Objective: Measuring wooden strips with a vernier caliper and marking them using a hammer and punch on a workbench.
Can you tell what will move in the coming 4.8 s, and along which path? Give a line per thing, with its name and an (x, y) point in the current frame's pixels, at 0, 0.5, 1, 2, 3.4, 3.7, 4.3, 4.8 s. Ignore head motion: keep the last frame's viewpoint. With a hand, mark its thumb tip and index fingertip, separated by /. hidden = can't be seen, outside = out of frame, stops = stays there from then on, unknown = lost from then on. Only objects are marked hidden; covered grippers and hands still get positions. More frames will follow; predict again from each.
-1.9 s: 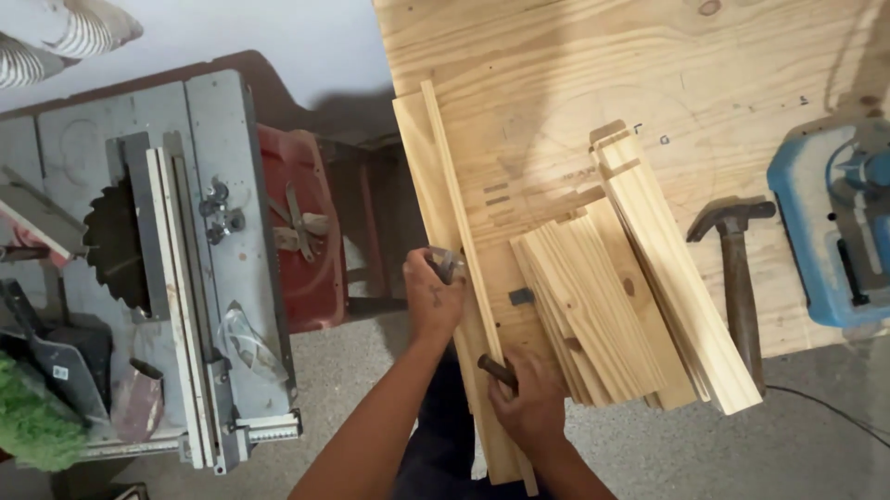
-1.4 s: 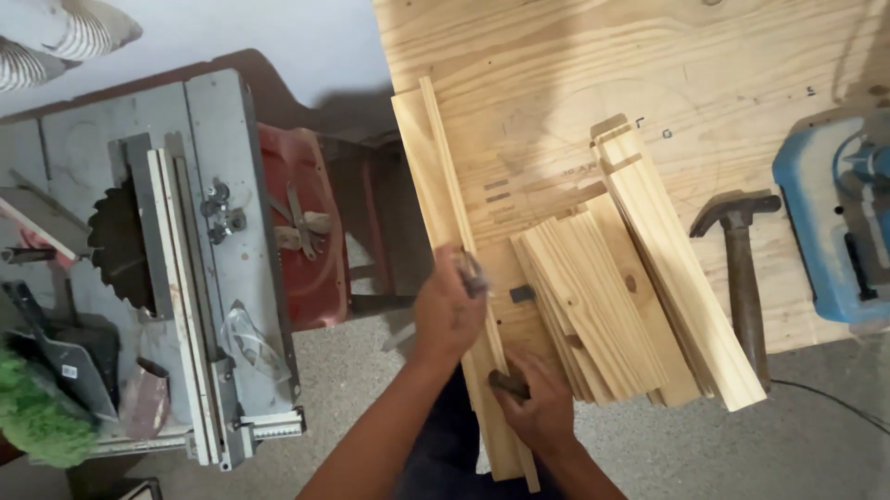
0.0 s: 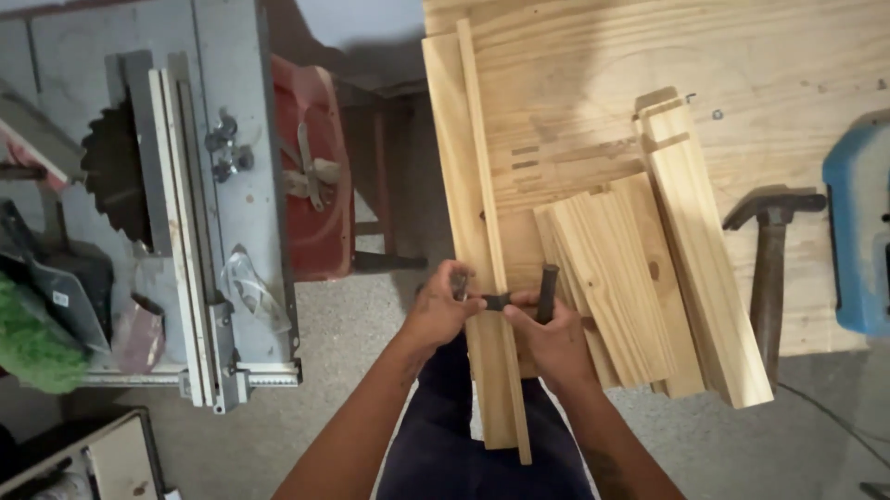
silver vernier caliper: (460, 285) (467, 293) (471, 292) (450, 304) (441, 304) stops
dark steel punch: (547, 296) (535, 290) (538, 292) (538, 289) (572, 301) (568, 304) (564, 309) (565, 311)
right hand: (500, 309)/(512, 297) (493, 308)/(508, 293) (500, 300)/(508, 300) (507, 300)/(510, 304) (513, 298)/(541, 293) (509, 295)/(536, 294) stops

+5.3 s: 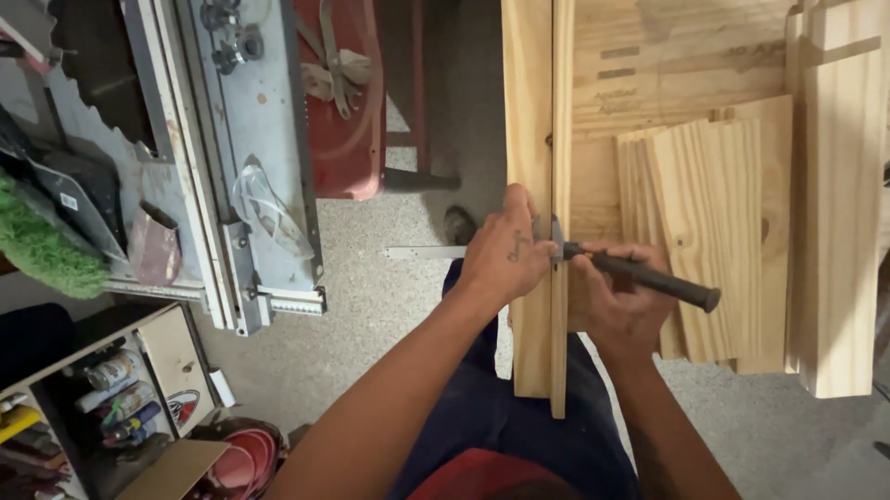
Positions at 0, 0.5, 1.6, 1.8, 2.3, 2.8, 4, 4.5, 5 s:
silver vernier caliper: (484, 251) (483, 248) (484, 269) (501, 274) (462, 396) (506, 304) (514, 251) stops
dark steel punch: (642, 275) (642, 276) (640, 263) (627, 282) (588, 378) (623, 291) (620, 244) (618, 245) (612, 245)
left hand: (551, 242)/(530, 217) (553, 240)/(528, 218) (542, 253)/(510, 230) (526, 283)/(494, 255) (485, 410)/(475, 379) (555, 343)/(515, 263) (557, 254)/(526, 222) stops
right hand: (571, 248)/(606, 254) (570, 254)/(607, 259) (604, 261)/(614, 276) (584, 280)/(604, 301) (557, 384)/(573, 400) (588, 292)/(605, 304) (568, 256)/(578, 244) stops

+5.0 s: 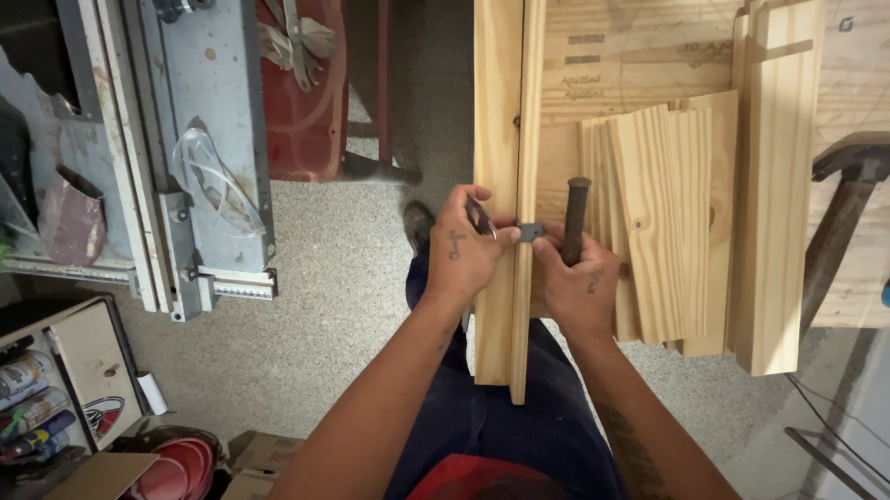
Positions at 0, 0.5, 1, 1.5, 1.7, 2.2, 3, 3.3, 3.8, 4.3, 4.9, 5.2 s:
silver vernier caliper: (477, 228) (475, 237) (473, 237) (470, 236) (473, 234) (474, 225) (472, 223) (476, 224) (470, 233) (426, 325) (456, 441) outside
dark steel punch: (573, 228) (571, 224) (570, 225) (571, 223) (572, 223) (578, 222) (570, 226) (576, 221) (576, 220) (586, 264) (515, 404) (459, 452)
left hand: (515, 236)/(488, 201) (515, 233)/(489, 199) (518, 236)/(490, 198) (514, 232)/(488, 198) (516, 232)/(486, 199) (506, 228)/(479, 200) (510, 231)/(479, 204) (507, 231)/(478, 206) (508, 232)/(476, 207) (453, 291)/(413, 247) (453, 383)/(424, 395) (397, 444)/(400, 418)
right hand: (528, 238)/(537, 225) (531, 239)/(541, 225) (530, 239)/(539, 222) (526, 238)/(537, 222) (525, 238)/(535, 224) (534, 235)/(540, 226) (513, 248)/(534, 225) (523, 237)/(536, 225) (531, 231)/(539, 230) (552, 273)/(564, 288) (469, 391)/(453, 374) (423, 449)/(417, 431)

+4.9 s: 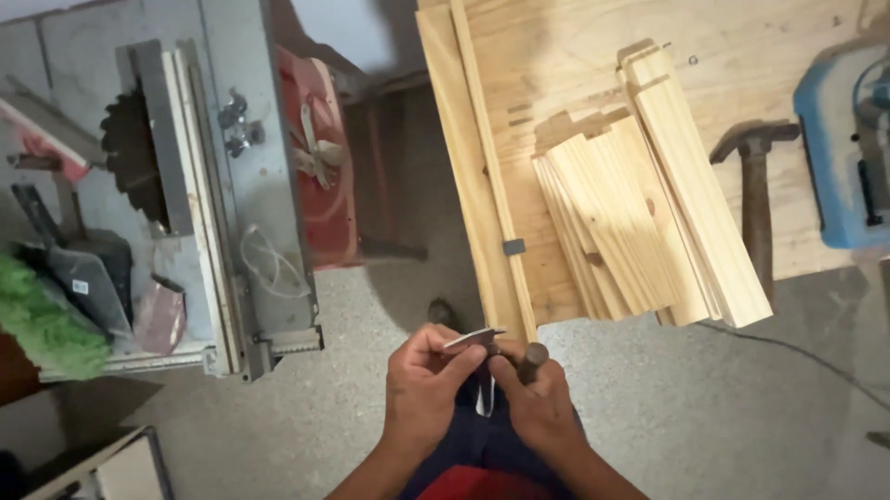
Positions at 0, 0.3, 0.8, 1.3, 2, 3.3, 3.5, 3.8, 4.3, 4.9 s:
silver vernier caliper: (481, 361) (444, 422) (432, 492) (471, 484) (803, 217) (773, 216) stops
dark steel punch: (531, 362) (495, 407) (484, 466) (514, 454) (844, 243) (624, 352) (558, 363) (540, 352) (517, 363) (482, 200)
left hand: (476, 350)/(456, 361) (444, 408)/(442, 389) (439, 470)/(440, 462) (467, 457)/(458, 463) (572, 437)/(546, 405) (560, 347)/(565, 325) (560, 343)/(561, 339) (526, 326)/(547, 311) (541, 354)/(542, 340) (494, 222)/(485, 228)
right hand: (492, 359)/(477, 354) (465, 409)/(459, 404) (456, 476)/(465, 496) (490, 469)/(516, 493) (805, 252)/(798, 246) (584, 351)/(621, 354) (526, 364)/(541, 343) (510, 350)/(527, 329) (530, 376)/(529, 345) (523, 320)/(525, 315)

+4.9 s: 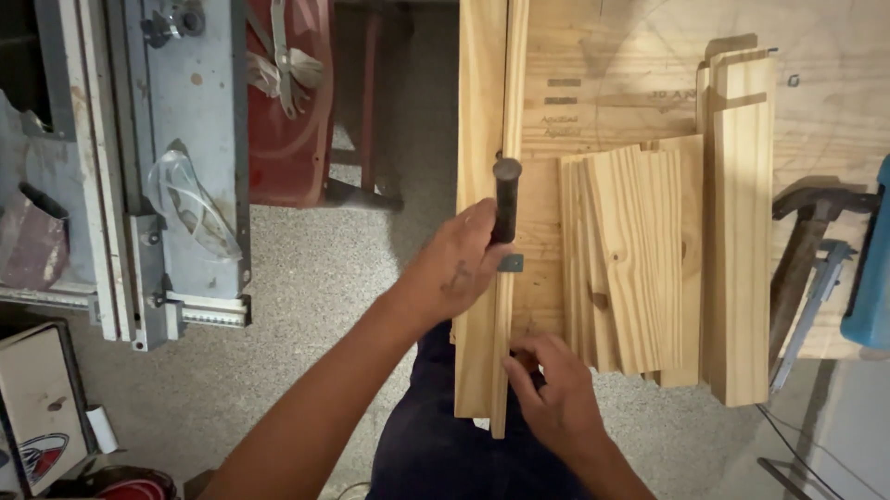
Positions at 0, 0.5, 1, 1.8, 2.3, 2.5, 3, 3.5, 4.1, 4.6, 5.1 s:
dark steel punch: (505, 208) (515, 196) (521, 204) (515, 220) (514, 219) (513, 217) (509, 214) (515, 257) (498, 257) (509, 252) (518, 270)
claw hammer with wooden handle: (795, 271) (795, 271) (795, 271) (795, 271) (795, 271) (795, 271) (795, 271) (795, 271) (795, 271) (797, 263) (857, 321)
left hand: (511, 243)/(499, 246) (516, 235)/(507, 230) (513, 238)/(512, 228) (514, 255)/(503, 251) (519, 250)/(509, 234) (519, 248)/(507, 234) (520, 248)/(505, 236) (524, 266)/(516, 248) (517, 266)/(502, 256) (512, 266)/(509, 262) (512, 271)/(519, 257)
right hand: (509, 359)/(511, 350) (493, 354)/(507, 322) (494, 353)/(512, 319) (496, 352)/(512, 318) (498, 348)/(525, 285) (499, 353)/(522, 277) (499, 353)/(522, 271) (500, 354)/(522, 271) (589, 365)/(595, 327) (766, 299)/(800, 316) (845, 410)/(846, 329)

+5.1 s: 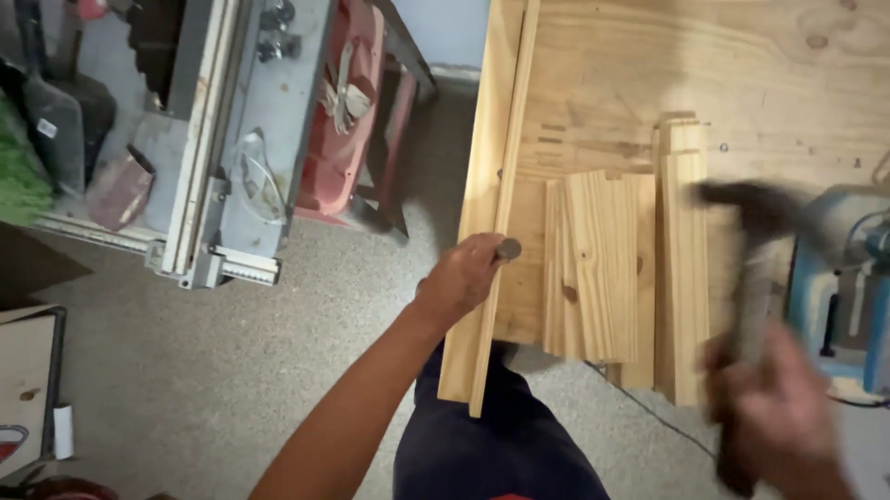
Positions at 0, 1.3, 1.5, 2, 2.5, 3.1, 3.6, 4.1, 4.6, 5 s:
dark steel punch: (505, 251) (510, 263) (501, 264) (442, 255) (473, 223) (597, 95) (591, 111) stops
claw hammer with wooden handle: (751, 306) (588, 311) (678, 325) (792, 242) (772, 206) (757, 211) stops
left hand: (500, 256)/(506, 248) (500, 260)/(511, 249) (496, 258)/(512, 250) (476, 265)/(473, 265) (493, 257)/(488, 253) (586, 128)/(582, 132) (507, 189)/(497, 197) (497, 251)/(494, 248) stops
right hand: (735, 358)/(738, 303) (608, 383)/(612, 306) (672, 406)/(681, 336) (770, 268)/(785, 259) (751, 222)/(791, 206) (677, 354)/(682, 344) (494, 271)/(511, 259) (487, 272)/(506, 255) stops

